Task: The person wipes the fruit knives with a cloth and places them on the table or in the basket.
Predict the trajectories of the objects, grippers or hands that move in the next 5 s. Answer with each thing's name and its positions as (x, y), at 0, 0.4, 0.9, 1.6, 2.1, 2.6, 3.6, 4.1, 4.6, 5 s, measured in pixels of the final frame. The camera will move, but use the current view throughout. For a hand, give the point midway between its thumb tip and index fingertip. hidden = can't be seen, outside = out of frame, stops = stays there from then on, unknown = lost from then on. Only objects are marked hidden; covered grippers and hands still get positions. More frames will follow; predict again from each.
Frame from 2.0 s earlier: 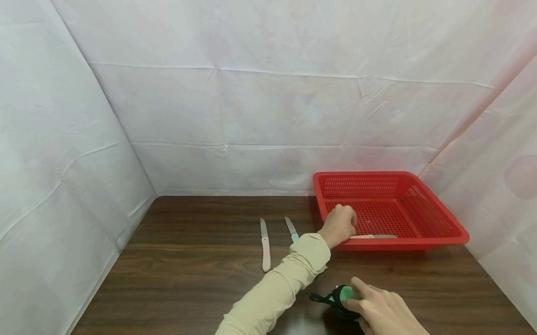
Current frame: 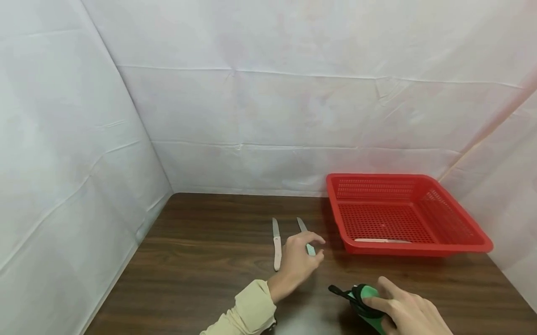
pink-handled fruit knife: (277, 244) (277, 244) (277, 240) (279, 242) (273, 237) (274, 229) (283, 241) (288, 255) (292, 269) (296, 271)
green handheld tool with black cord: (370, 305) (368, 305) (367, 304) (367, 306) (368, 305) (369, 305) (373, 291) (366, 280) (350, 264) (334, 268)
left hand: (323, 249) (302, 255) (284, 261) (275, 261) (266, 246) (263, 236) (256, 249) (258, 263) (262, 275) (267, 278)
right hand: (375, 319) (373, 318) (372, 317) (373, 318) (374, 318) (376, 314) (374, 283) (370, 267) (351, 264) (332, 283)

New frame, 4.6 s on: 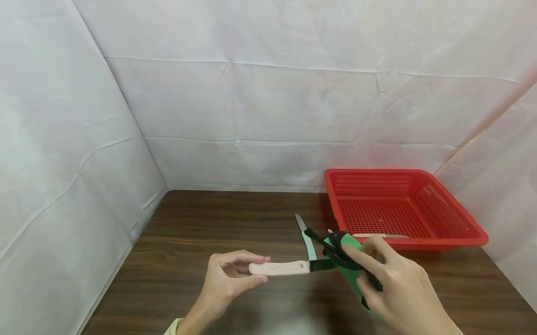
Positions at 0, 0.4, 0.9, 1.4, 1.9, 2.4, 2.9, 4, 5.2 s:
pink-handled fruit knife: (294, 268) (298, 270) (297, 271) (284, 272) (287, 275) (296, 275) (292, 277) (286, 279) (286, 279)
green handheld tool with black cord: (352, 262) (335, 265) (337, 267) (348, 271) (351, 265) (335, 267) (336, 272) (346, 267) (340, 275)
left hand: (263, 274) (268, 276) (264, 278) (251, 278) (252, 281) (262, 281) (257, 283) (251, 284) (249, 284)
right hand: (352, 261) (333, 280) (330, 285) (345, 290) (347, 279) (326, 281) (335, 293) (343, 288) (338, 295)

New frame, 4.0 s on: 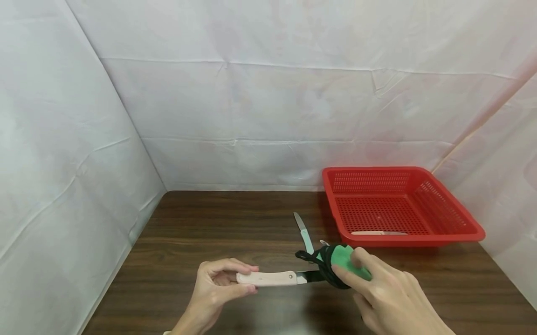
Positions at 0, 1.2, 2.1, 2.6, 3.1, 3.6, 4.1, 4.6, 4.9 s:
pink-handled fruit knife: (284, 278) (285, 278) (284, 276) (294, 275) (288, 275) (277, 272) (276, 268) (281, 265) (283, 266)
green handheld tool with black cord: (345, 265) (338, 273) (347, 265) (334, 266) (337, 270) (345, 268) (356, 268) stops
left hand: (250, 284) (248, 284) (249, 281) (259, 280) (252, 280) (241, 277) (240, 264) (245, 266) (249, 273)
right hand: (342, 286) (337, 293) (342, 280) (323, 282) (334, 291) (345, 289) (355, 286) (355, 287) (359, 283)

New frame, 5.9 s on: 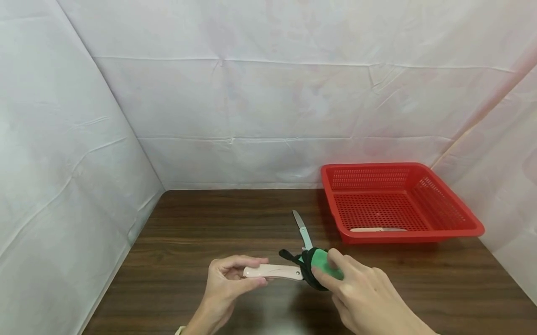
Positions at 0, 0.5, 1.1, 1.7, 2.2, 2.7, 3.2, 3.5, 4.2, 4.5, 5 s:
pink-handled fruit knife: (291, 273) (285, 272) (275, 270) (280, 270) (289, 269) (284, 268) (274, 268) (272, 268) (279, 269) (285, 268) (290, 269)
green handheld tool with black cord: (326, 268) (332, 270) (347, 270) (344, 262) (325, 264) (327, 267) (340, 269) (343, 269) (341, 263) (336, 261) (326, 264)
left hand: (261, 277) (251, 279) (239, 278) (245, 277) (254, 277) (249, 276) (238, 276) (236, 276) (243, 277) (250, 277) (255, 277)
right hand: (323, 285) (331, 288) (345, 290) (343, 278) (321, 278) (324, 288) (336, 288) (340, 286) (340, 281) (333, 279) (318, 282)

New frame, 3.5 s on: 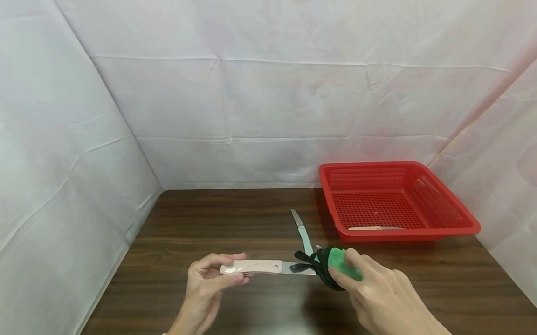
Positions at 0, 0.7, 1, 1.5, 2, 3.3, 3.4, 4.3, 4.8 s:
pink-handled fruit knife: (271, 266) (277, 267) (284, 266) (288, 267) (279, 267) (280, 268) (283, 267) (278, 266) (271, 259)
green handheld tool with black cord: (341, 267) (339, 261) (334, 260) (324, 262) (330, 264) (335, 258) (331, 257) (331, 264) (349, 264)
left hand: (234, 275) (242, 276) (249, 275) (254, 276) (244, 275) (245, 277) (248, 276) (242, 275) (236, 269)
right hand: (338, 284) (338, 279) (331, 277) (316, 280) (320, 280) (334, 274) (330, 274) (329, 284) (349, 282)

